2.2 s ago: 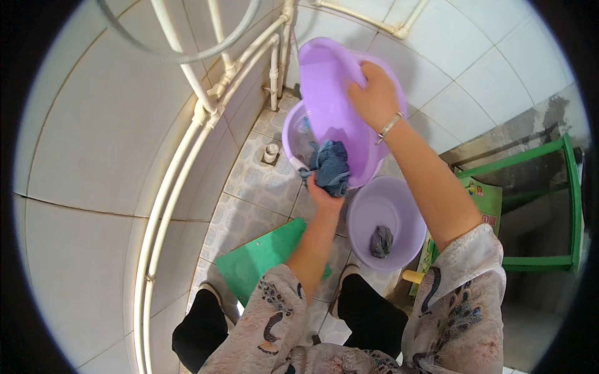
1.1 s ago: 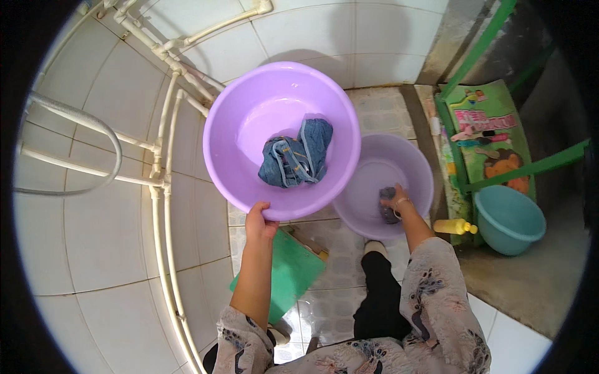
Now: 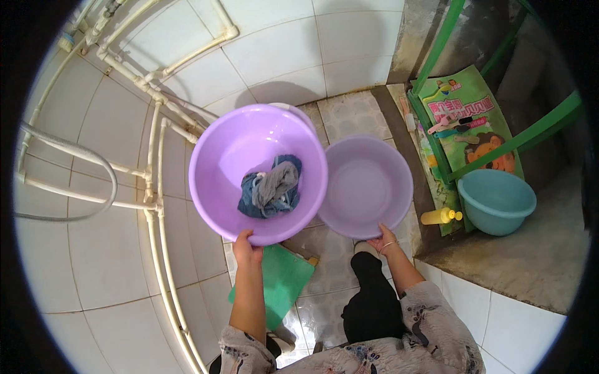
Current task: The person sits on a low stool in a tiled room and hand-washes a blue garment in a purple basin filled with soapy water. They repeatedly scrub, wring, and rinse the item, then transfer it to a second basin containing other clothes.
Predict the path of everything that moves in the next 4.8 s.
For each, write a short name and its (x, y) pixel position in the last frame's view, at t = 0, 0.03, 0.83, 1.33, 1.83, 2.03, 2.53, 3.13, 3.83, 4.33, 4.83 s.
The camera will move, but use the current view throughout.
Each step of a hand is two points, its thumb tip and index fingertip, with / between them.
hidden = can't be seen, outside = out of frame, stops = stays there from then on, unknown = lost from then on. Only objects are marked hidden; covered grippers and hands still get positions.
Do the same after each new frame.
bright purple basin: (258, 173) (257, 175) (361, 186) (386, 205) (374, 202) stops
pale lavender basin: (364, 188) (364, 187) (360, 113) stops
large purple basin with white handles: (296, 118) (296, 118) (296, 118) (296, 118) (268, 152) (270, 153) (277, 161) (259, 218) (242, 287) stops
small dark gray garment: (276, 183) (276, 183) (276, 183) (276, 183) (366, 214) (372, 215) stops
small pale pink cloth: hidden hidden (283, 166) (283, 166) (283, 166) (283, 166) (283, 166) (283, 166) (283, 166) (276, 273) (251, 258)
left hand: (250, 230)/(245, 224) (249, 230)/(245, 225) (328, 222)/(325, 214) (319, 216)/(316, 211) (260, 194)/(252, 200) (250, 187)/(242, 191) (240, 190)/(238, 190) (202, 256)/(204, 252) (205, 306)/(200, 300) (208, 305)/(202, 296) (222, 279)/(218, 268)
right hand: (380, 222)/(379, 224) (380, 220)/(379, 221) (395, 230)/(393, 223) (400, 246)/(401, 239) (366, 209)/(369, 215) (331, 155)/(335, 161) (321, 152)/(323, 154) (332, 211)/(337, 208) (303, 315)/(320, 307) (273, 297)/(264, 292) (245, 297)/(240, 283)

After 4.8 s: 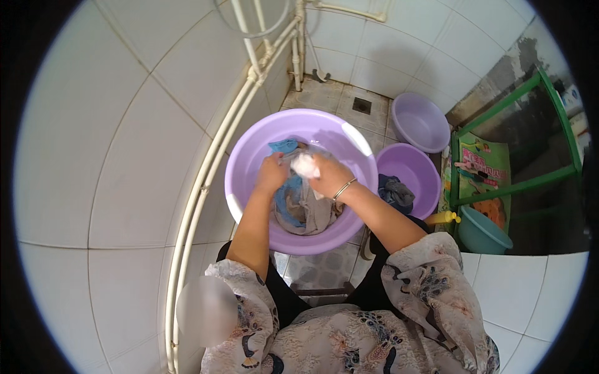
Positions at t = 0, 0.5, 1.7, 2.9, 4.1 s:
small pale pink cloth: (305, 167) (278, 177) (363, 135) (388, 191) (388, 191)
light blue garment: (289, 189) (289, 189) (289, 189) (282, 158) (303, 217)
tan patterned garment: (337, 208) (337, 208) (337, 208) (337, 208) (325, 189)
light gray-beige garment: (316, 211) (316, 211) (316, 211) (307, 179) (335, 216)
left hand: (285, 163)/(282, 155) (288, 178)/(290, 169) (295, 175)/(294, 176) (270, 159)/(265, 153) (286, 217)/(285, 202)
right hand: (314, 180)/(316, 167) (301, 182)/(300, 171) (380, 145)/(380, 135) (323, 155)/(329, 151) (339, 206)/(332, 197)

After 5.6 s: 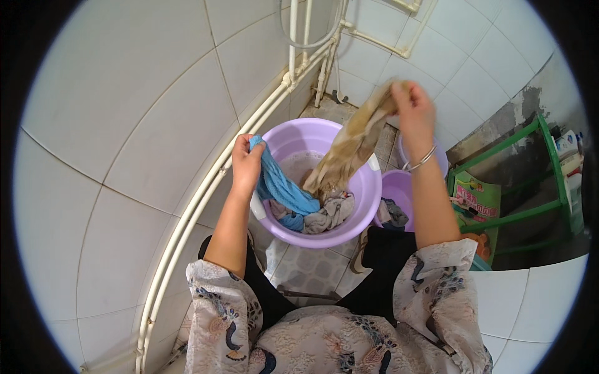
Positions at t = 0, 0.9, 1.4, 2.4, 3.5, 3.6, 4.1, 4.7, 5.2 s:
light blue garment: (281, 187) (287, 187) (290, 189) (298, 163) (301, 191) (302, 189) (301, 209) (299, 197) (294, 218)
tan patterned garment: (354, 142) (316, 178) (340, 160) (324, 182) (317, 179) (319, 182) (330, 189) (325, 192) (324, 212)
left hand: (263, 144)/(259, 140) (280, 154)/(278, 145) (300, 217)/(303, 200) (286, 166)/(279, 161) (293, 170)/(283, 173) (296, 166)/(287, 173) (297, 204)/(301, 189) (295, 179)/(290, 178) (299, 229)/(303, 228)
right hand: (389, 87)/(386, 89) (322, 182)/(325, 166) (342, 156)/(346, 144) (321, 199)/(313, 171) (317, 170)/(324, 167) (317, 164)/(323, 163) (325, 197)/(318, 182) (321, 166)/(324, 171) (330, 207)/(333, 204)

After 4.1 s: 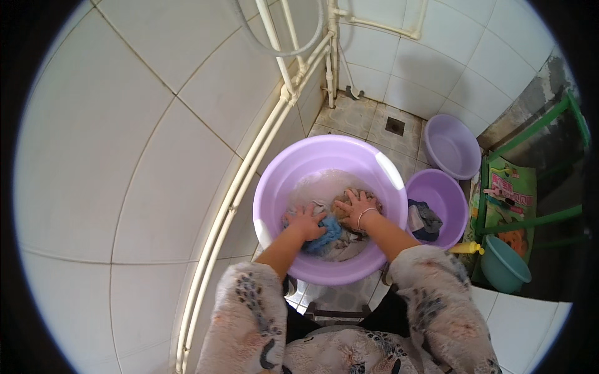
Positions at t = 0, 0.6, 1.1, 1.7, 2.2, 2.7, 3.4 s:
light blue garment: (323, 235) (321, 219) (314, 249) (327, 261) stops
tan patterned garment: (354, 209) (350, 209) (347, 238) (353, 193) (326, 213) (332, 213) (330, 206)
left hand: (319, 229)/(322, 212) (315, 200)/(311, 198) (322, 258)/(326, 255) (340, 197)/(342, 187) (324, 194)/(331, 190) (303, 215)/(307, 199) (320, 190)/(324, 189)
right hand: (348, 219)/(340, 203) (342, 182)/(347, 186) (353, 233)/(357, 228) (362, 169)/(352, 173) (341, 200)/(331, 185) (355, 194)/(360, 188) (330, 209)/(322, 204)

